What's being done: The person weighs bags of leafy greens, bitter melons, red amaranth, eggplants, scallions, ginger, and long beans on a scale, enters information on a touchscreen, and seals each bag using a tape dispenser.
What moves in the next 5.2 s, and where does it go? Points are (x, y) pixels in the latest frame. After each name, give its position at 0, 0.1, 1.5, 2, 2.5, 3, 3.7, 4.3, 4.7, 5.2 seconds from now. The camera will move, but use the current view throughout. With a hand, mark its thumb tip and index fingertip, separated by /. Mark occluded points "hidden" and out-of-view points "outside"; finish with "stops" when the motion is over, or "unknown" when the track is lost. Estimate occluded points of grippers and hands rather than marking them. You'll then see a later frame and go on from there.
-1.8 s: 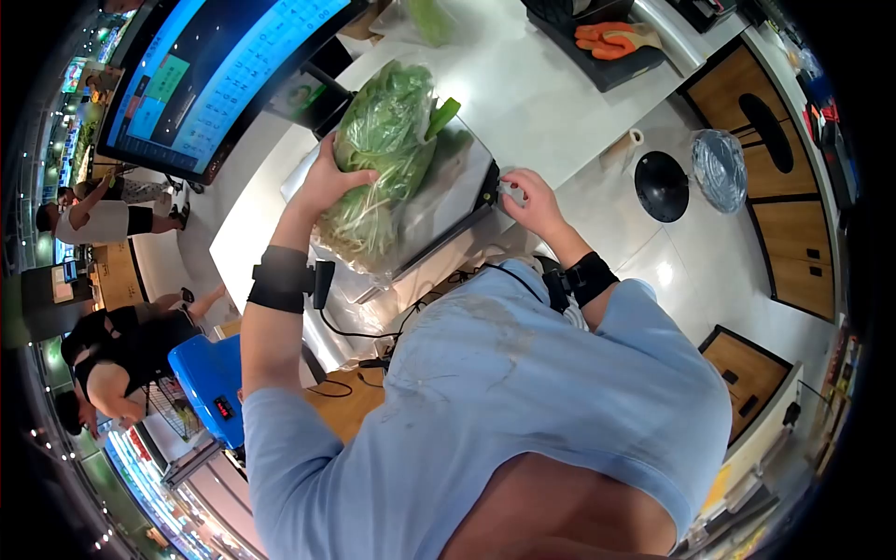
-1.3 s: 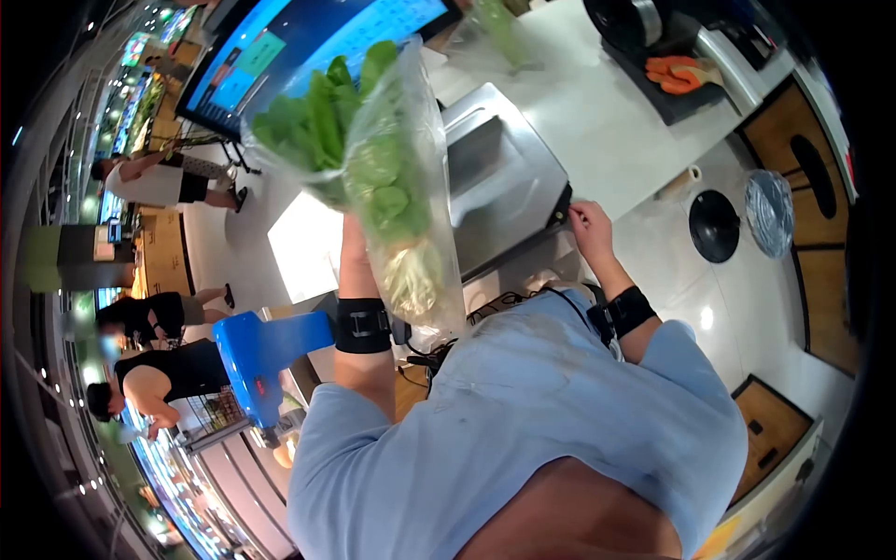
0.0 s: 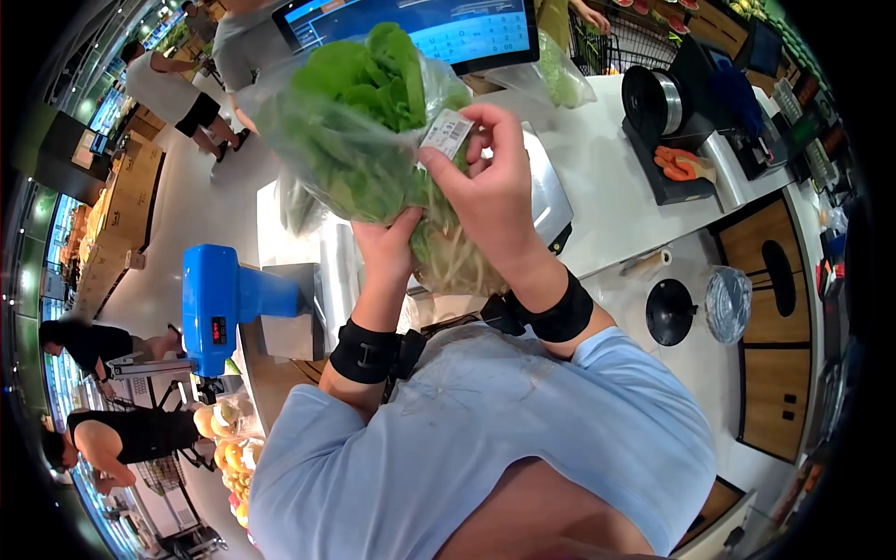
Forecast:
bag of leafy greens: (389, 157) (388, 157) (619, 123) (586, 127) (619, 105) stops
bag of bitter melons: (560, 73) (560, 73) (506, 151) (479, 176) (463, 203) (456, 198) (456, 198) (456, 198) (452, 201) (449, 195)
white price label: (447, 133) (446, 134) (626, 105) (588, 108) hidden hidden hidden hidden hidden hidden
left hand: (415, 201)/(389, 167) (411, 204)/(387, 170) (508, 110)/(456, 99) (481, 165)/(460, 147) (471, 196)/(463, 164) (439, 156)/(418, 140) (371, 61)/(348, 50) (485, 112)/(446, 129) (506, 126)/(454, 130) (465, 131)/(466, 133)
right hand: (429, 154)/(460, 115) (426, 158)/(463, 103) (618, 124)/(613, 122) (584, 123)/(578, 130) (496, 122)/(492, 127) (584, 144)/(579, 146) (623, 187)/(617, 197) (610, 229)/(608, 235) (588, 253)/(593, 247) (565, 249)/(568, 242)

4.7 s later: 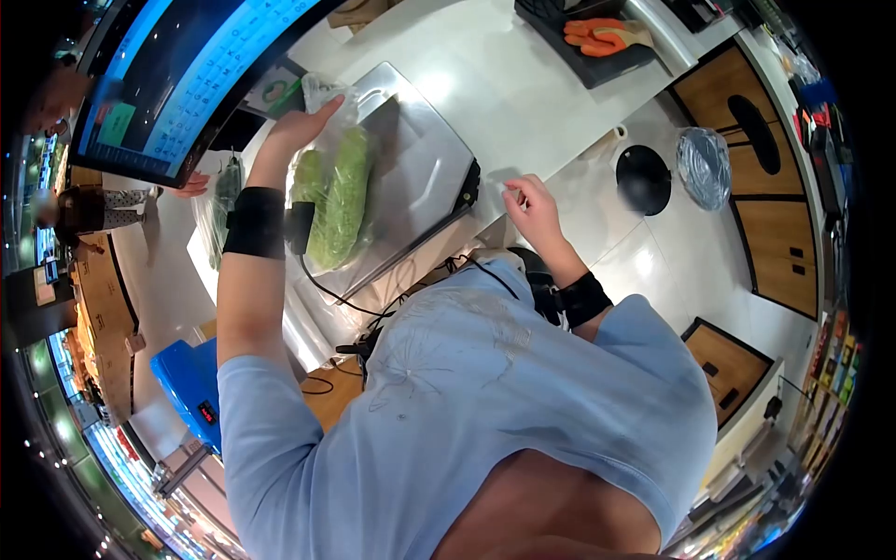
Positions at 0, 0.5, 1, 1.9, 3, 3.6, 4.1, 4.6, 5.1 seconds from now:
bag of bitter melons: (333, 196) (327, 192) (252, 262) (184, 317) (264, 366) (290, 379) (279, 407) (276, 431) (266, 426)
left hand: (345, 94)/(303, 119) (304, 124)/(312, 119) (132, 263)/(156, 248) (102, 397)/(112, 384) (220, 471)/(197, 398) (284, 437)/(226, 411) (241, 458)/(243, 463) (230, 472)/(231, 470) (219, 462)/(221, 466)
right hand: (506, 191)/(510, 181) (480, 191)/(481, 182) (486, 183)/(483, 181) (206, 329)/(194, 305) (232, 415)/(219, 367) (227, 415)/(240, 413) (249, 442)/(254, 435) (243, 460)/(251, 456) (237, 456)/(234, 449)

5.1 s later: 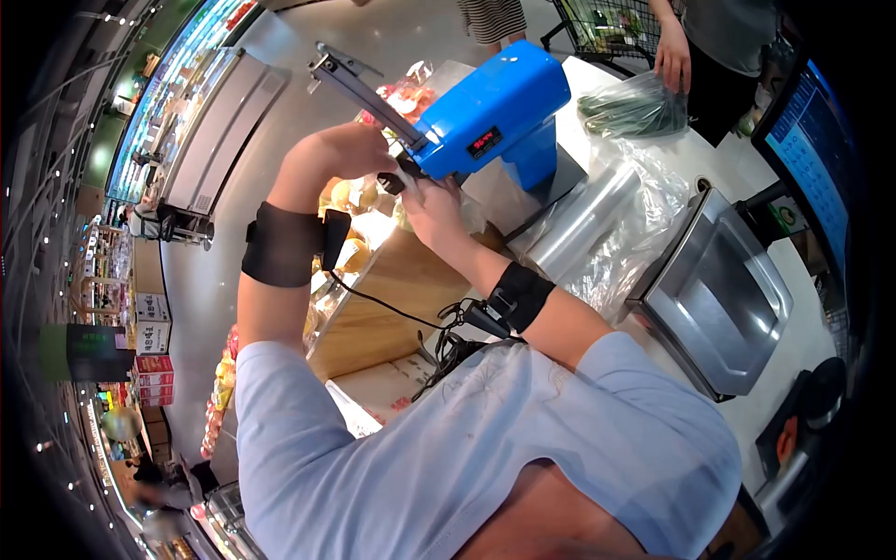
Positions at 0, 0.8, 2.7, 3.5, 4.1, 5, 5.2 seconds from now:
bag of bitter melons: (441, 213) (444, 204) (784, 343) (796, 364) (809, 388) stops
bag of red amaranth: hidden hidden hidden (804, 327) (746, 305) (745, 294) (745, 294)
left hand: (392, 161)/(376, 161) (389, 158)/(373, 169) (664, 96)/(643, 71) (754, 223)/(757, 199) (752, 282)/(753, 261) (806, 207)/(812, 197) (815, 180)/(823, 164)
right hand: (405, 187)/(409, 178) (408, 186)/(412, 185) (785, 382)/(781, 374) unknown

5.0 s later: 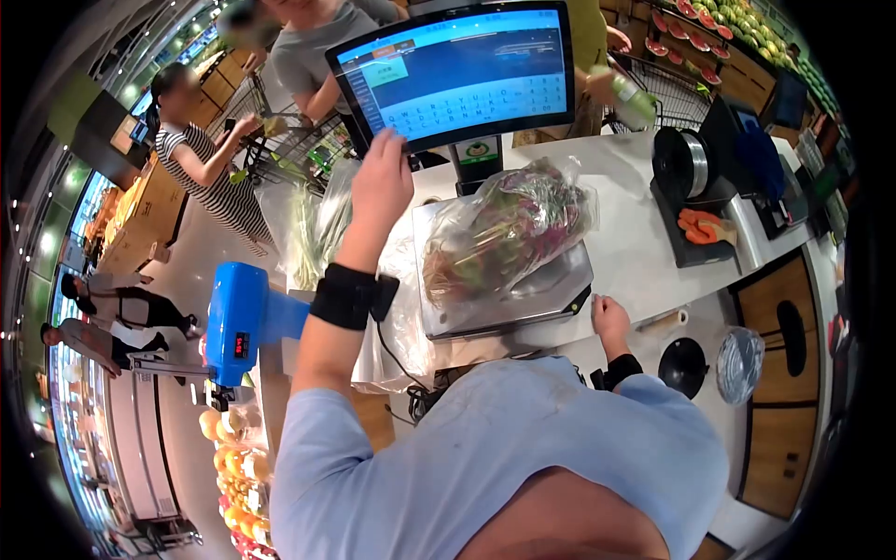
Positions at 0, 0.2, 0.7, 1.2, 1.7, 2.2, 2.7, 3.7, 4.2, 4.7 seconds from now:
bag of red amaranth: (507, 234) (507, 234) (507, 234) (507, 234) (524, 234) (508, 223) (462, 185) (485, 213) (641, 172) (631, 181)
white price label: hidden hidden hidden hidden hidden (602, 309) (507, 227) (505, 278) (588, 221) (622, 195)
left hand: (408, 155)/(405, 142) (403, 127)/(393, 110) (455, 168)/(439, 148) (518, 181)/(498, 159) (559, 239)/(555, 181) (540, 204)/(530, 184) (440, 167)/(430, 155) (440, 112)/(463, 114) (535, 182)/(527, 148) (492, 240)/(491, 220)
right hand: (598, 293)/(601, 305) (600, 291)/(603, 303) (601, 294)/(603, 304) (609, 306)/(610, 301) (584, 309)/(589, 302) (614, 309)/(614, 310) (523, 223)/(531, 220) (528, 234)/(509, 208) (671, 188)/(657, 168) (643, 194)/(633, 184)

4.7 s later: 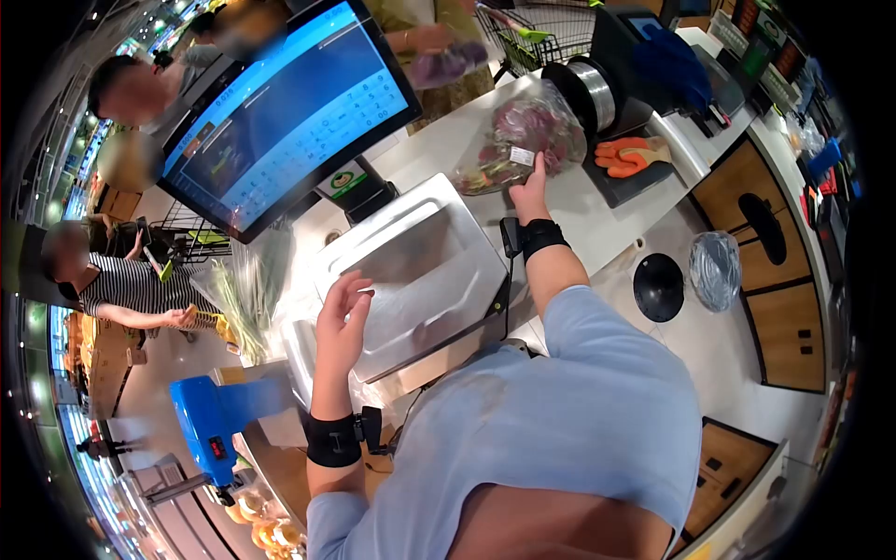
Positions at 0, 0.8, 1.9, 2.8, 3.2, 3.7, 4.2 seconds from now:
bag of purple eggplants: (445, 64) (445, 64) (410, 142) (499, 191) (398, 271) (400, 283) (409, 292)
white price label: (521, 157) hidden (488, 83) hidden hidden hidden hidden
left hand: (365, 294)/(359, 270) (391, 296)/(389, 276) (399, 311)/(400, 298) (457, 199)/(438, 189) (318, 243)/(328, 246) (368, 257)/(363, 255) (367, 289)/(335, 249)
right hand: (541, 151)/(527, 142) (435, 124)/(458, 93) (418, 110)/(419, 108) (529, 131)/(523, 135) (436, 222)/(425, 231) (418, 254)/(423, 243) (493, 215)/(494, 216)

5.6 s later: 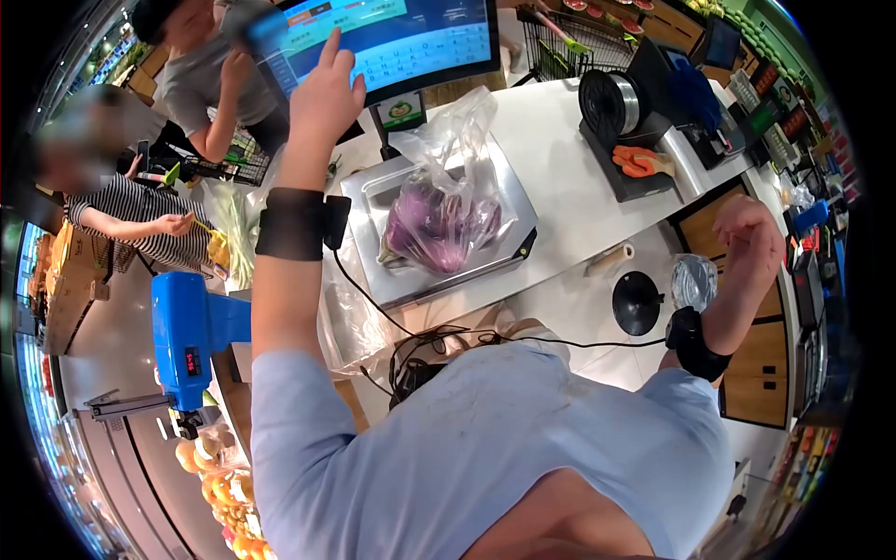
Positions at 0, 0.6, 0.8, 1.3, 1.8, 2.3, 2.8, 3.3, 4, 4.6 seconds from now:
bag of purple eggplants: (442, 221) (442, 221) (442, 221) (442, 221) (440, 220) (425, 211) (438, 215) (421, 248) (422, 392) (352, 416)
white price label: hidden hidden hidden hidden hidden (544, 260) (522, 205) (517, 224) (474, 419) (359, 449)
left hand: (360, 74)/(349, 62) (360, 70)/(347, 58) (347, 127)/(329, 114) (475, 211)/(435, 158) (459, 153)/(461, 148) (363, 118)/(382, 116) (334, 122)/(349, 97) (245, 203)/(268, 152) (407, 308)/(373, 291) (274, 458)/(256, 444)
right hand: (758, 211)/(728, 223) (681, 224)/(666, 242) (637, 233)/(631, 249) (551, 260)/(556, 252) (533, 252)/(537, 243) (555, 249)/(553, 249) (520, 206)/(532, 186) (497, 238)/(531, 186) (410, 407)/(366, 385) (279, 453)/(283, 452)

